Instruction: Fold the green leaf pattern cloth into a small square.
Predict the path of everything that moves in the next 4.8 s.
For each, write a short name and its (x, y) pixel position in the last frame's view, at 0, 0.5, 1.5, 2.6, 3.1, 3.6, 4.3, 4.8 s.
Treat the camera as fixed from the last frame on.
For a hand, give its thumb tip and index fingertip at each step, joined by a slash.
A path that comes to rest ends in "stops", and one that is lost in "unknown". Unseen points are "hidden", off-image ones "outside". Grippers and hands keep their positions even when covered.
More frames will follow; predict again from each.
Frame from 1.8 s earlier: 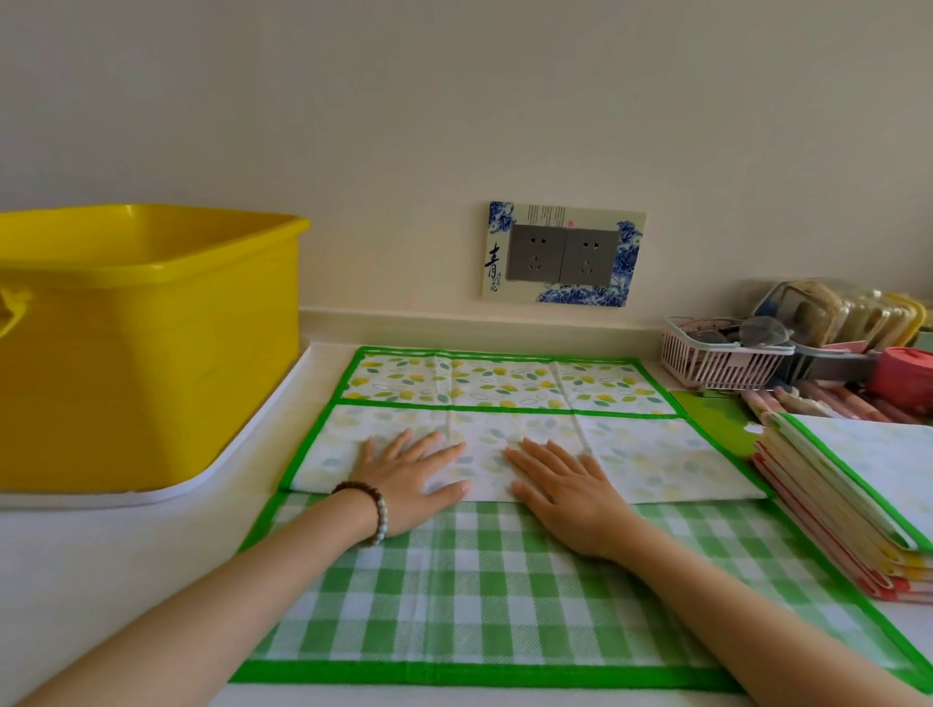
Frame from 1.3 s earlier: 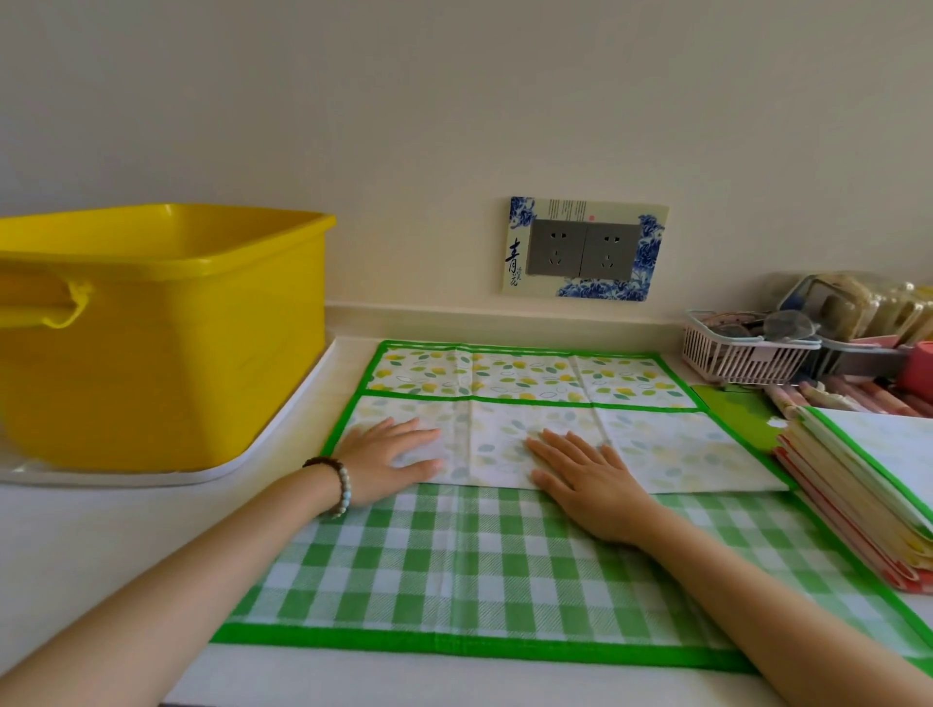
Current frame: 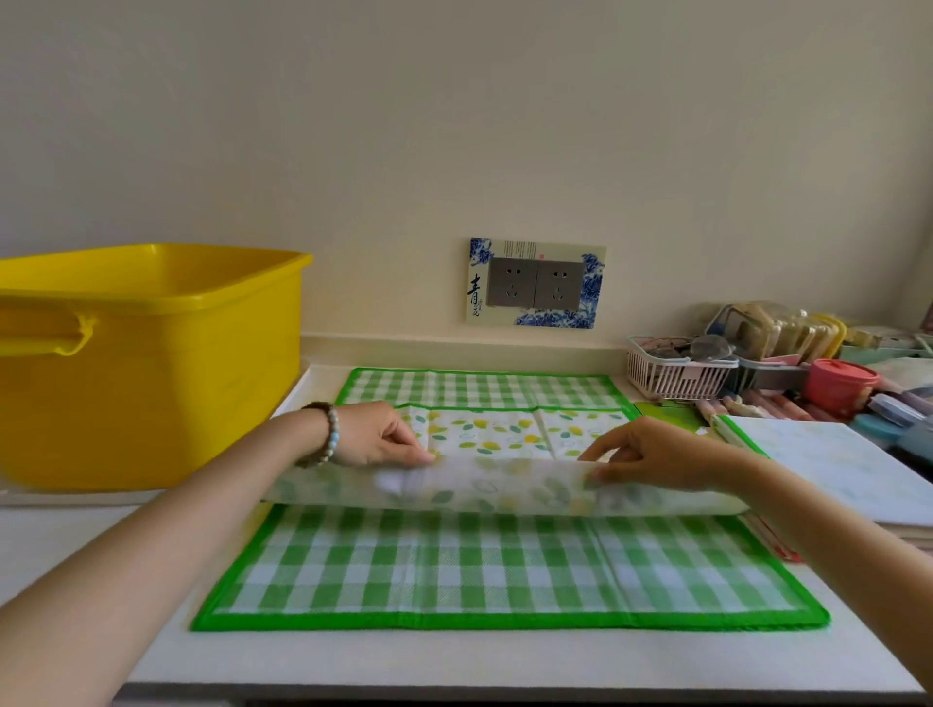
green leaf pattern cloth: (503, 464) (513, 456) (490, 471) (480, 468) (488, 464) (489, 467) (488, 470) (479, 474)
left hand: (446, 466)/(429, 480) (440, 396)/(431, 385) (473, 481)/(471, 449) (491, 499)/(463, 443) (487, 494)/(475, 448) (399, 497)/(403, 453) (494, 443)/(469, 426) (491, 425)/(480, 419)
right hand: (583, 473)/(576, 474) (578, 419)/(589, 426) (526, 419)/(523, 416) (621, 476)/(627, 449) (500, 502)/(500, 464) (503, 502)/(499, 461) (509, 486)/(505, 461) (535, 457)/(540, 438)

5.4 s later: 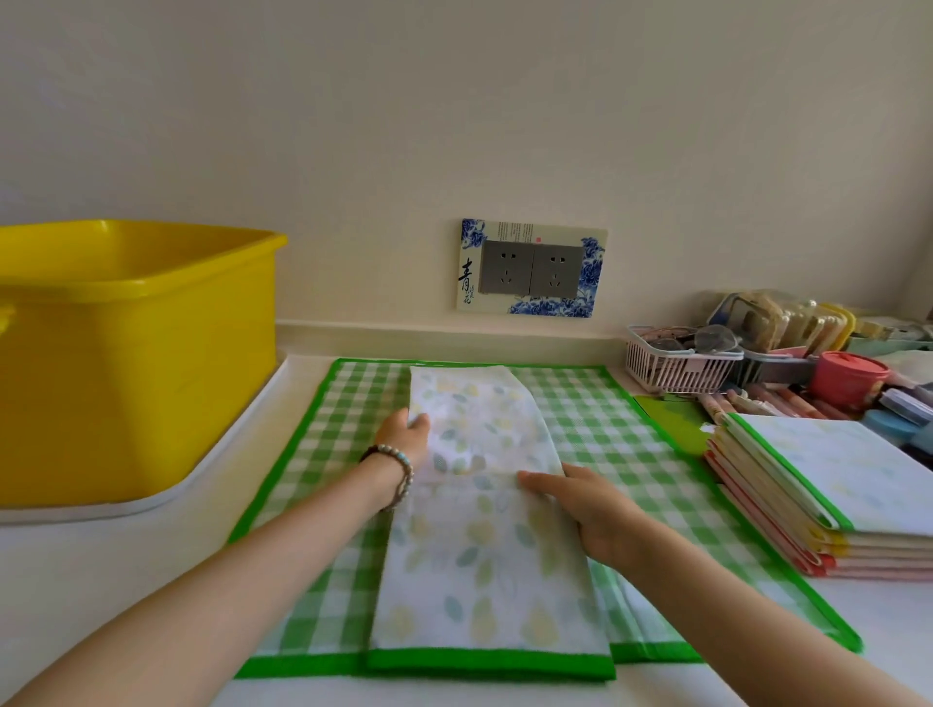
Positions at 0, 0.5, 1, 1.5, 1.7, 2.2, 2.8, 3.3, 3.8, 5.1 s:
green leaf pattern cloth: (481, 488) (492, 494) (491, 494) (489, 488) (488, 458) (487, 445) (484, 442) (484, 443) (486, 443) (491, 513)
left hand: (426, 409)/(406, 407) (444, 543)/(450, 500) (420, 653)/(435, 498) (426, 519)/(431, 496) (414, 533)/(430, 498) (437, 485)/(413, 447) (478, 522)/(490, 492) (473, 524)/(489, 495) (444, 520)/(464, 499) (366, 542)/(487, 508)
right hand: (516, 480)/(513, 479) (542, 488)/(531, 490) (588, 532)/(552, 504) (570, 529)/(543, 511) (567, 503)/(559, 497) (545, 459)/(557, 477) (541, 461)/(557, 453) (512, 522)/(485, 490) (577, 522)/(546, 495) (591, 586)/(544, 517)

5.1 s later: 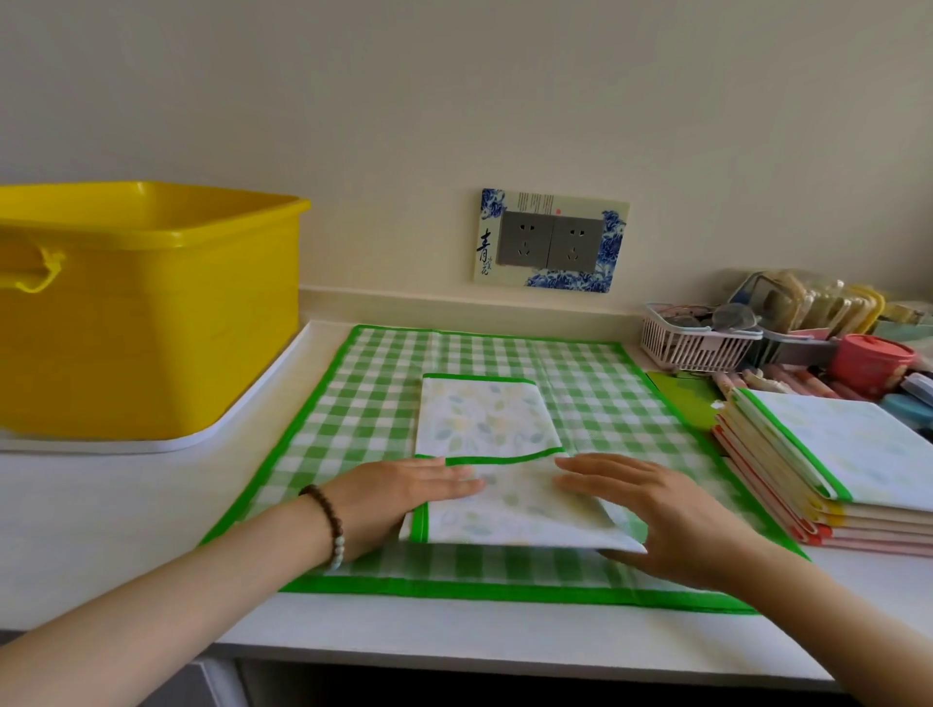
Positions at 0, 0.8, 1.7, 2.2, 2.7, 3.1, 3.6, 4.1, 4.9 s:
green leaf pattern cloth: (496, 466) (512, 411) (497, 416) (486, 416) (487, 418) (485, 422) (486, 425) (494, 424) (494, 417)
left hand: (379, 487)/(492, 462) (447, 447)/(436, 455) (464, 417)/(462, 394) (460, 421)/(459, 399) (463, 422)/(460, 400) (456, 390)/(455, 372) (457, 394)/(456, 373) (456, 393)/(457, 373) (449, 419)/(429, 388)
right hand: (586, 537)/(546, 472) (557, 450)/(549, 456) (533, 429)/(555, 419) (472, 411)/(469, 384) (517, 418)/(529, 394) (515, 418)/(528, 394) (471, 391)/(472, 372) (510, 398)/(532, 375) (538, 409)/(543, 410)

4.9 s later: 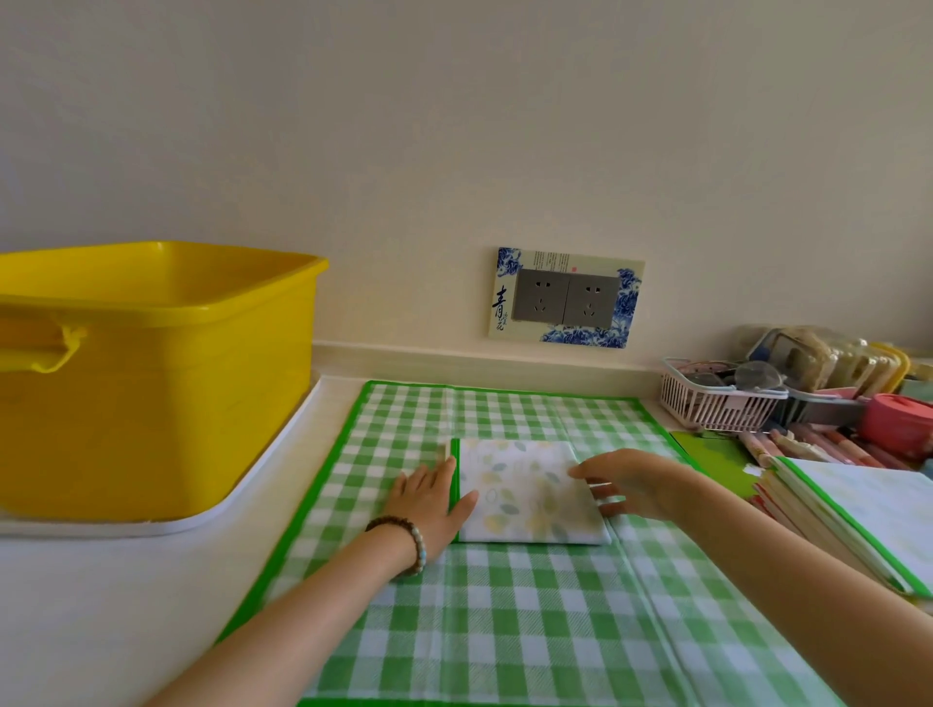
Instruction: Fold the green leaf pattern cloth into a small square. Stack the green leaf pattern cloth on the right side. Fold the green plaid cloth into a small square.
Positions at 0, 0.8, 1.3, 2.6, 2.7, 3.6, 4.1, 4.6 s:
green leaf pattern cloth: (522, 490) (588, 431) (885, 445) (917, 518) stops
light green plaid cloth: (518, 566) (518, 566) (518, 566) (518, 566) (518, 566) (549, 553) (547, 562) (565, 541)
left hand: (473, 490)/(449, 454) (539, 408)/(512, 432) (794, 429)/(793, 435) (773, 469)/(714, 452) (731, 483)/(669, 458) outside/(501, 608) (452, 651)/(448, 659) (467, 488)/(446, 493)
right hand: (567, 479)/(569, 477) (625, 422)/(628, 407) outside/(923, 430) (885, 442)/(894, 391) (811, 459)/(814, 404) outside/(546, 652) (680, 656)/(660, 656) (659, 516)/(657, 516)

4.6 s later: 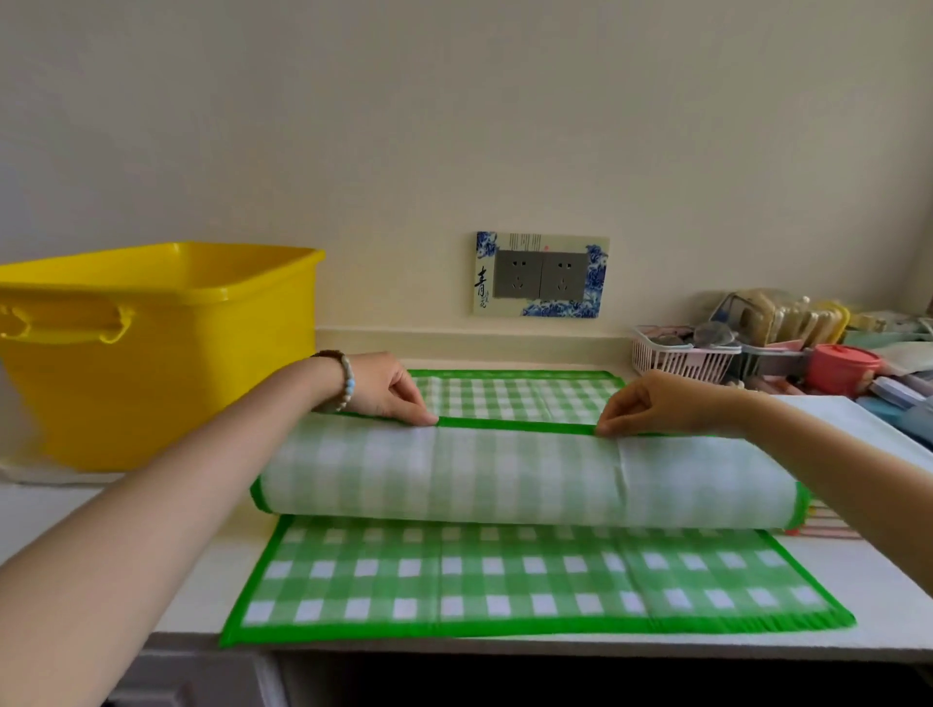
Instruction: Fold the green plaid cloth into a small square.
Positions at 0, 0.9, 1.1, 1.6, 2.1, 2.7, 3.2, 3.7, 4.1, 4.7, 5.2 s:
light green plaid cloth: (518, 455) (501, 443) (498, 442) (491, 435) (490, 439) (492, 436) (492, 438) (493, 439) (493, 440) (503, 433) (515, 445)
left hand: (442, 423)/(426, 427) (480, 469)/(464, 444) (478, 476)/(464, 442) (494, 483)/(462, 438) (496, 491)/(463, 438) (501, 496)/(462, 441) (431, 499)/(417, 448) (443, 505)/(441, 460) (455, 498)/(455, 473) (452, 448)/(441, 475) (452, 393)/(436, 394)
right hand: (595, 436)/(595, 438) (553, 423)/(551, 417) (534, 413)/(532, 398) (485, 462)/(479, 436) (624, 463)/(625, 437) (513, 488)/(507, 454) (511, 494)/(502, 455) (508, 493)/(503, 455) (509, 499)/(504, 460) (579, 467)/(570, 473) (571, 410)/(581, 412)

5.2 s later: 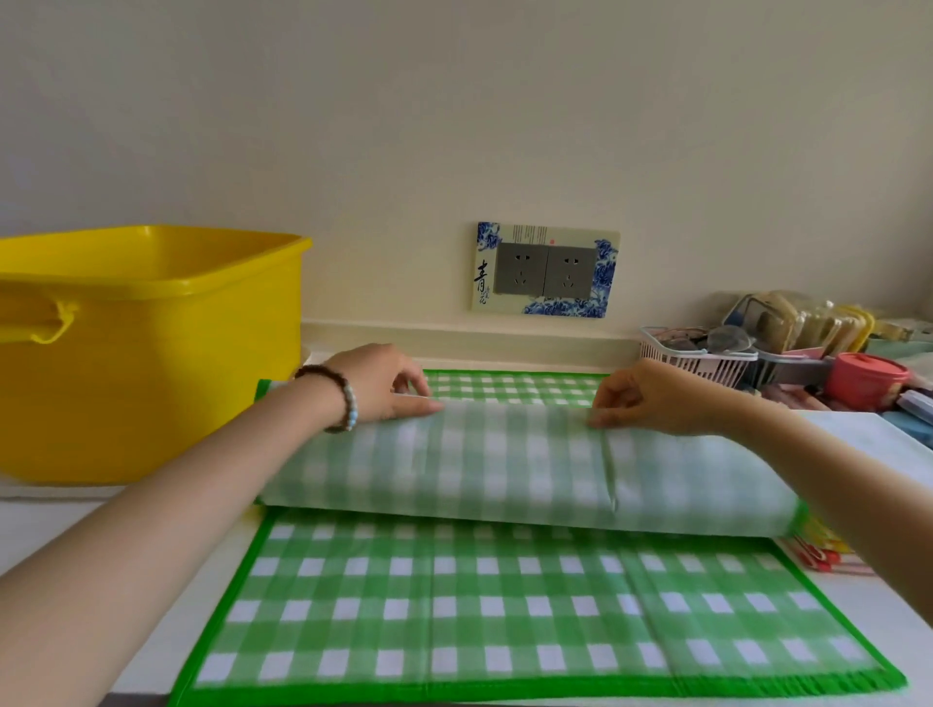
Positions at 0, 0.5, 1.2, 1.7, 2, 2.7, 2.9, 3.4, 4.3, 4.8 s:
light green plaid cloth: (518, 464) (515, 461) (504, 458) (500, 456) (501, 457) (500, 454) (501, 455) (498, 457) (505, 461) (485, 460)
left hand: (448, 404)/(430, 404) (492, 456)/(490, 430) (486, 477)/(477, 439) (498, 486)/(476, 438) (502, 492)/(479, 437) (500, 490)/(477, 439) (498, 490)/(481, 442) (397, 486)/(397, 440) (507, 430)/(480, 414) (484, 398)/(477, 395)
right hand: (582, 427)/(593, 428) (559, 424)/(562, 421) (527, 422)/(527, 409) (511, 464)/(516, 434) (622, 473)/(629, 442) (506, 487)/(506, 448) (505, 490)/(505, 450) (506, 491)/(506, 449) (513, 474)/(525, 437) (537, 440)/(549, 411)

